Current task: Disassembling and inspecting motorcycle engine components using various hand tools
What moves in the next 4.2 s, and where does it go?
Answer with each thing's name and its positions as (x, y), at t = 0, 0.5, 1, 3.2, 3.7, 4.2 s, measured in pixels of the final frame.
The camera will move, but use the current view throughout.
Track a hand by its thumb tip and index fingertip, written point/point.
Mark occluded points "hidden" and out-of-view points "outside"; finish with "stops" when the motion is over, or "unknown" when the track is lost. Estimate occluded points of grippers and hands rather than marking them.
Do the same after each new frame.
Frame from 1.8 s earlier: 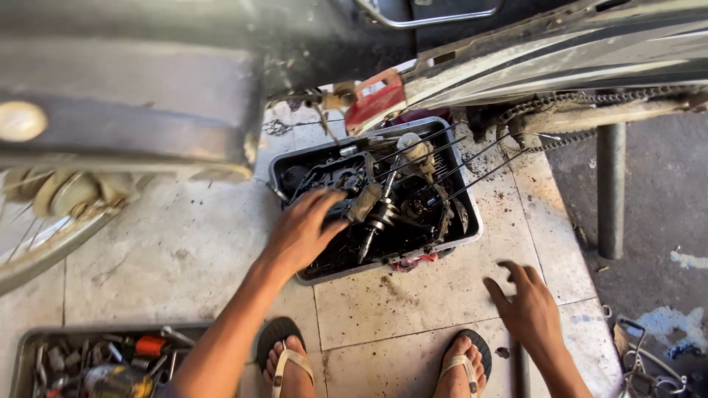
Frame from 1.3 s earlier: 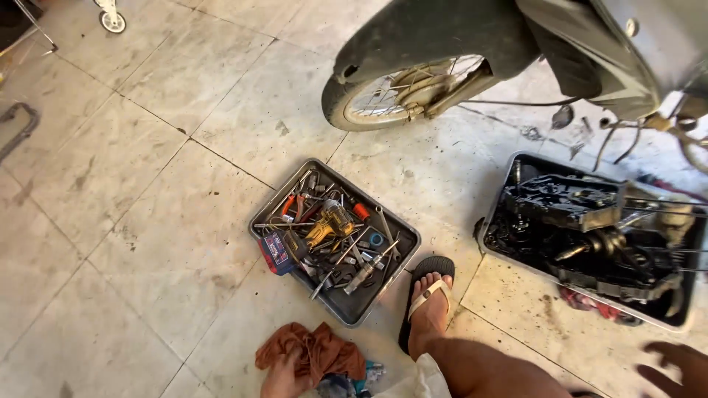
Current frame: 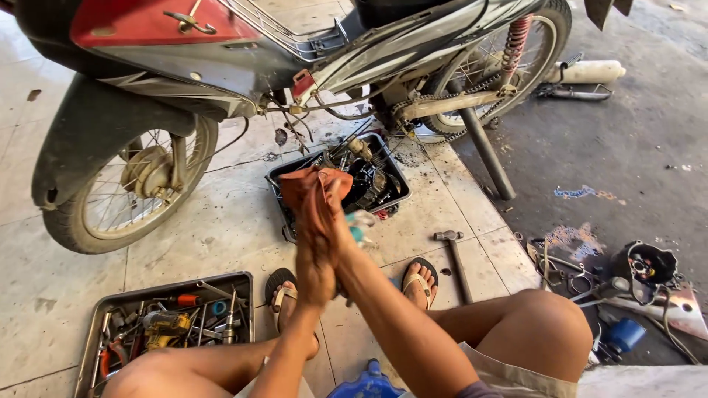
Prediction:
orange rag: (315, 190) (356, 241) (356, 220) outside outside outside
grey and teal patterned cloth: (357, 229) (371, 308) (355, 275) hidden hidden hidden
left hand: (323, 225)/(312, 192) (365, 257)/(366, 251) (329, 203)/(328, 195) outside outside unknown
right hand: (338, 186)/(309, 193) (391, 210)/(367, 222) (332, 231)/(337, 219) unknown

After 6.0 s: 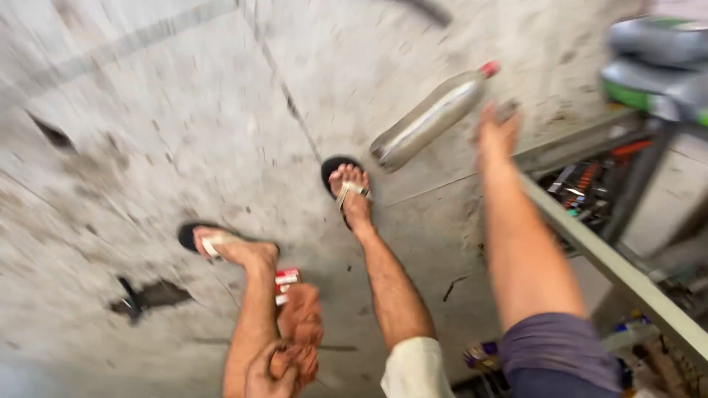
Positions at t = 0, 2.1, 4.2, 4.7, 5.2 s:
orange rag: (299, 332) outside outside outside outside
clear plastic bottle: (429, 119) outside outside hidden hidden
red bottle cap: (489, 70) outside outside outside outside
left hand: (291, 369)/(289, 351) outside unknown
right hand: (492, 101)/(511, 107) outside outside outside outside

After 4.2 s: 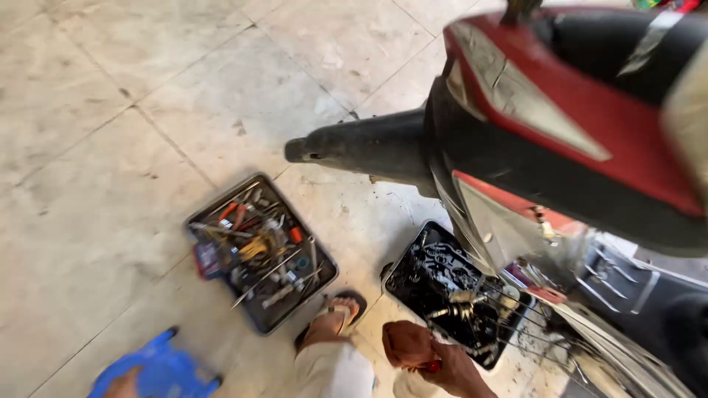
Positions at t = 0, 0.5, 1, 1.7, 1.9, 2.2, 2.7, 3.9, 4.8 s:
orange rag: (407, 344) (406, 323) (403, 326) (290, 280) (290, 275) (289, 267) stops
clear plastic bottle: (415, 381) hidden hidden (395, 316) (426, 303) (405, 293) (408, 296) (414, 298) (415, 274)
red bottle cap: (435, 365) (437, 331) (433, 360) (430, 344) hidden hidden hidden (388, 356) (388, 356)
right hand: (423, 374)/(424, 352) (422, 343)/(417, 325) (422, 354)/(423, 336) (419, 316)/(437, 315) (463, 303)/(468, 313) (480, 308)/(479, 317) (464, 306)/(461, 310) (475, 295)/(486, 290) (493, 285)/(501, 284)

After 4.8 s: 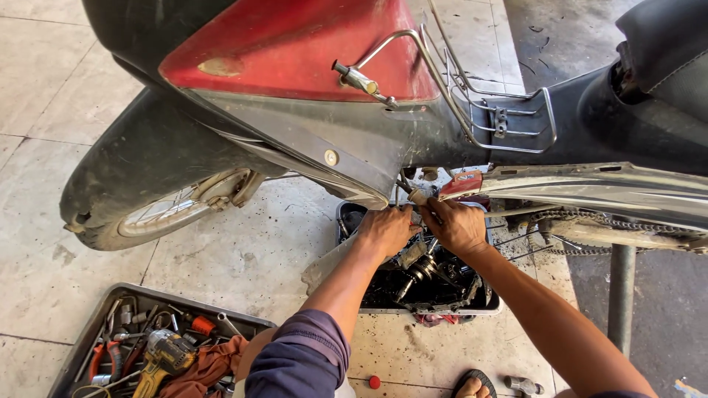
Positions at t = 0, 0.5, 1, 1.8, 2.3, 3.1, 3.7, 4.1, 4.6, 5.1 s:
clear plastic bottle: (337, 263) (337, 241) (348, 231) (380, 270) (381, 277) (388, 269) (393, 267) (400, 275) (405, 268) (418, 295)
beige fuel hose: (518, 211) (522, 213) (522, 209) (504, 201) (504, 201) (485, 198) (480, 196) (478, 196) (475, 196) (497, 204)
left hand: (409, 226)/(405, 215) (404, 224)/(407, 213) (401, 224)/(407, 213) (415, 247)/(414, 236) (423, 252)/(416, 236) (432, 235)/(430, 219) (431, 231)/(421, 199) (431, 230)/(417, 189) (399, 245)/(397, 222) (447, 291)/(438, 239)
right hand: (423, 213)/(430, 205) (431, 219)/(422, 206) (432, 225)/(425, 219) (439, 232)/(427, 228) (439, 232)/(429, 230) (450, 222)/(435, 221) (441, 230)/(438, 210) (460, 227)/(423, 214) (456, 222)/(430, 211) (455, 250)/(446, 243)

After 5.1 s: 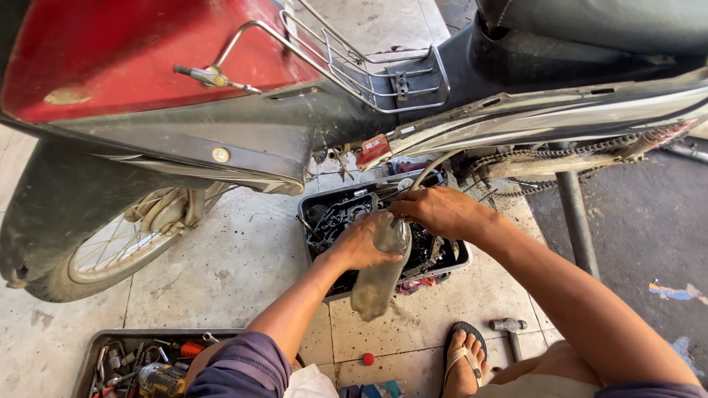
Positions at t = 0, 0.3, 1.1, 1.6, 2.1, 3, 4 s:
clear plastic bottle: (382, 269) (444, 296) (476, 282) (467, 279) (475, 277) (498, 257) (489, 260)
beige fuel hose: (431, 167) (458, 180) (475, 189) (462, 190) (468, 186) (485, 174) (481, 182)
left hand: (407, 259)/(393, 213) (467, 287)/(456, 239) (483, 290)/(479, 250) (484, 276)/(455, 233) (484, 258)/(475, 242) (505, 248)/(493, 226) (499, 264)/(482, 221)
right hand: (402, 218)/(395, 214) (450, 253)/(442, 241) (477, 250)/(480, 238) (475, 249)/(477, 234) (471, 245)/(471, 229) (497, 228)/(494, 219) (490, 239)/(492, 220)

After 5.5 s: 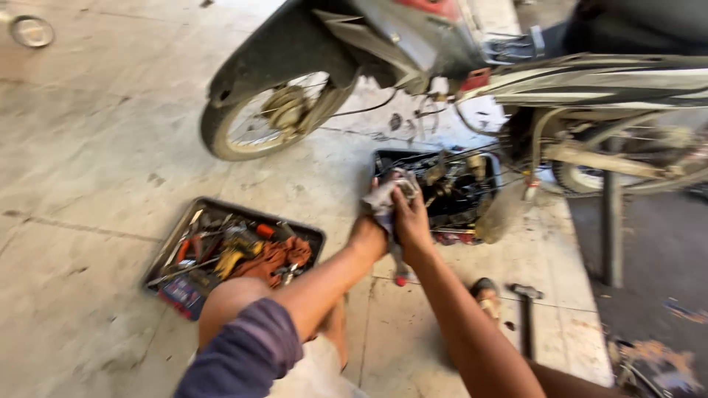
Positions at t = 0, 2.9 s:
grey and teal patterned cloth: (387, 205) (353, 103)
right hand: (399, 194)/(400, 186) (555, 308)/(528, 263)

